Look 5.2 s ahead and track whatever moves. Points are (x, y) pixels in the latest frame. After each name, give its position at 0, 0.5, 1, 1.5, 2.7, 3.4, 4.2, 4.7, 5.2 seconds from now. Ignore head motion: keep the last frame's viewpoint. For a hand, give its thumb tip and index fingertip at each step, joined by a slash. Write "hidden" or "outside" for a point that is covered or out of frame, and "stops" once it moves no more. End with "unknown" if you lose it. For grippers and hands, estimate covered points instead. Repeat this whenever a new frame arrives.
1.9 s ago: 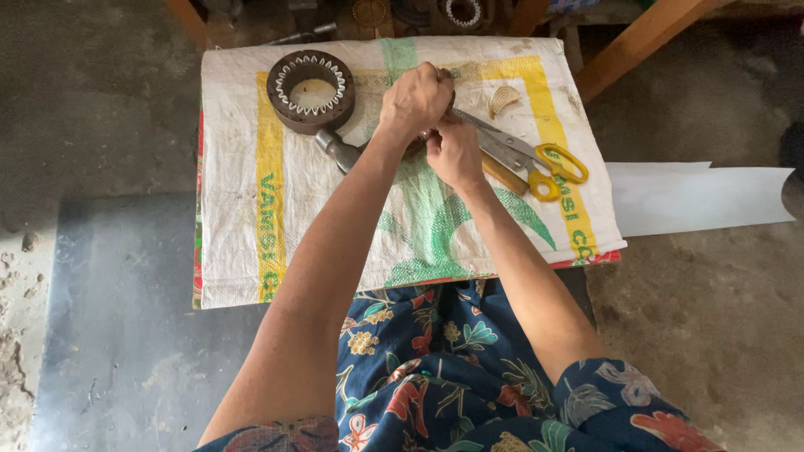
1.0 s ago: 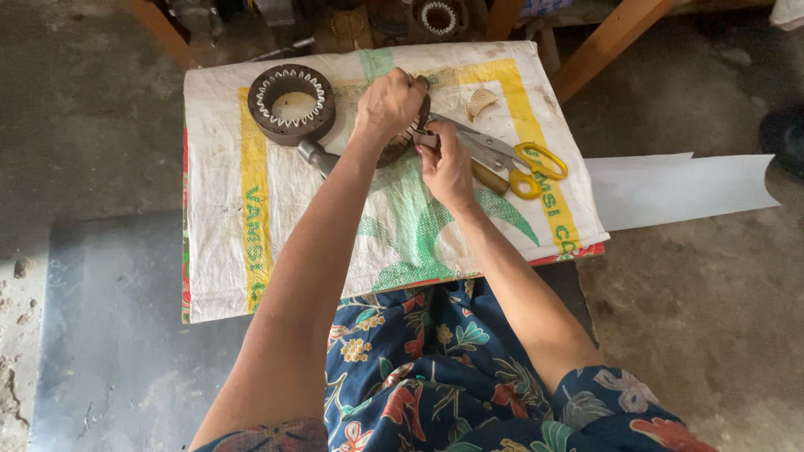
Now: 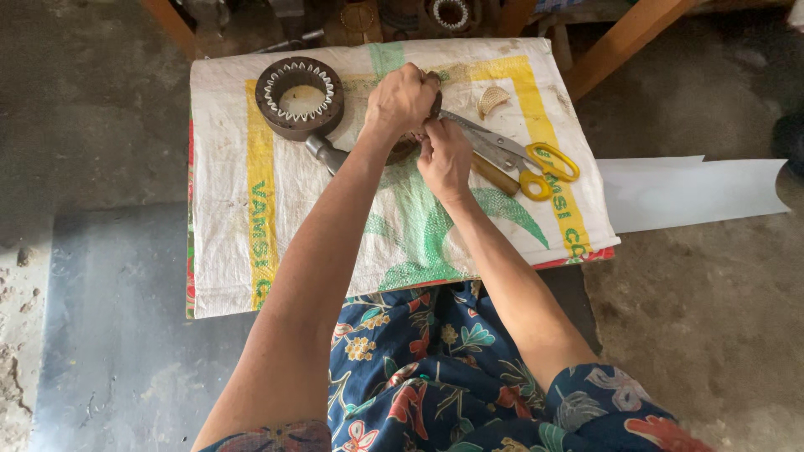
left hand: (431, 73)/(415, 79) (431, 77)/(415, 86) (434, 73)/(417, 77) (436, 80)/(426, 78) (431, 75)/(413, 80) (431, 74)/(411, 80) (430, 76)/(410, 81) (431, 78)/(408, 85) (438, 89)/(418, 96)
right hand: (424, 138)/(421, 128) (424, 135)/(431, 130) (435, 144)/(438, 121) (429, 145)/(437, 139) (429, 149)/(428, 142) (428, 148)/(427, 139) (423, 148)/(425, 133) (425, 150)/(429, 140) (428, 145)/(436, 149)

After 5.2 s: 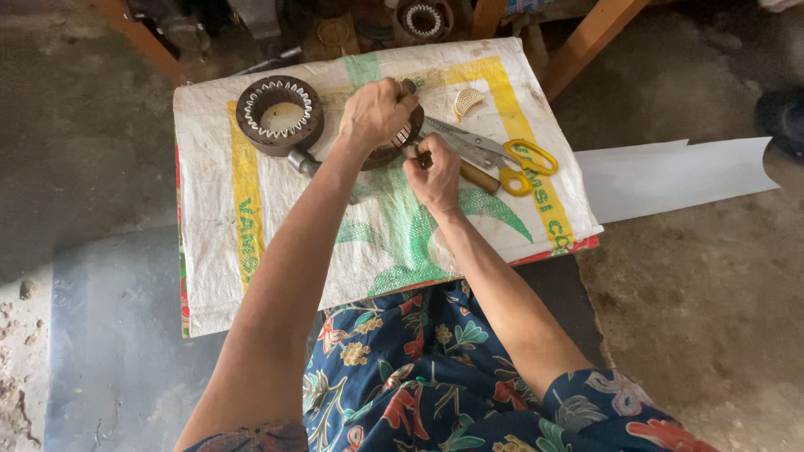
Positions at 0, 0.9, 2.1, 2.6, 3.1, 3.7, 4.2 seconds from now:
small green-backed sandpaper piece: (412, 151) (424, 140) (423, 143) (414, 167) (415, 162) (418, 170) (418, 170)
left hand: (414, 96)/(397, 104) (421, 111)/(393, 94) (390, 118)/(366, 85) (405, 166)/(408, 154) (403, 169)/(405, 156) (406, 164)/(404, 163) (419, 173)/(415, 162)
right hand: (411, 151)/(418, 154) (421, 145)/(431, 135) (426, 150)/(430, 144) (432, 175)/(424, 169) (412, 182)/(416, 146) (420, 190)/(413, 150) (425, 167)/(426, 164)

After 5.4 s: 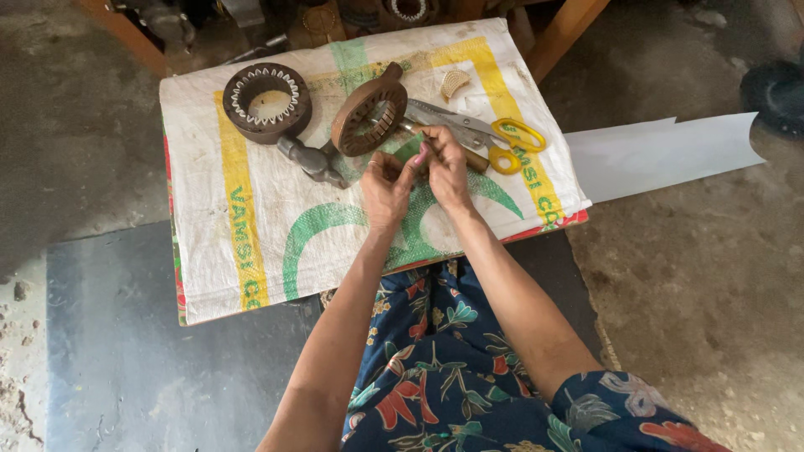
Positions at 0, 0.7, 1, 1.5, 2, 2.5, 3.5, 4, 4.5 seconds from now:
small green-backed sandpaper piece: (410, 151) (414, 150) (411, 154) (410, 167) (414, 167) (409, 164) (404, 164) (403, 171) (413, 150)
left hand: (416, 157)/(401, 170) (397, 162)/(396, 157) (398, 166)/(397, 155) (395, 171)/(399, 162) (404, 169)/(402, 159) (396, 158)/(399, 157) (399, 162)/(397, 149) (399, 164)/(395, 176) (402, 74)/(363, 44)
right hand: (423, 145)/(419, 134) (434, 136)/(426, 143) (424, 148)/(421, 138) (420, 165)/(427, 163) (422, 168)/(425, 164) (410, 170)/(410, 167) (409, 167)/(411, 170) (407, 175)/(408, 176) (418, 160)/(419, 162)

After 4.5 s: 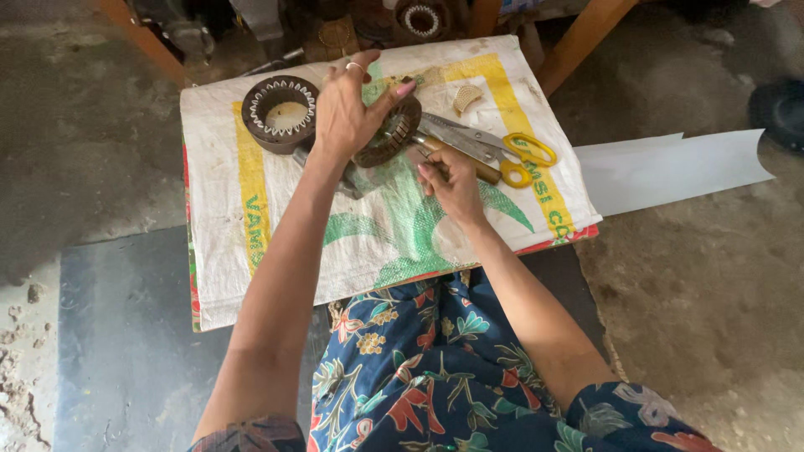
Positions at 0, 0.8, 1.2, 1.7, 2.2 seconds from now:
small green-backed sandpaper piece: (417, 157) (395, 146) stops
left hand: (408, 83)/(370, 55) (414, 88)/(401, 90) stops
right hand: (422, 167)/(424, 169) (403, 151)/(406, 150) (400, 155)/(406, 154) stops

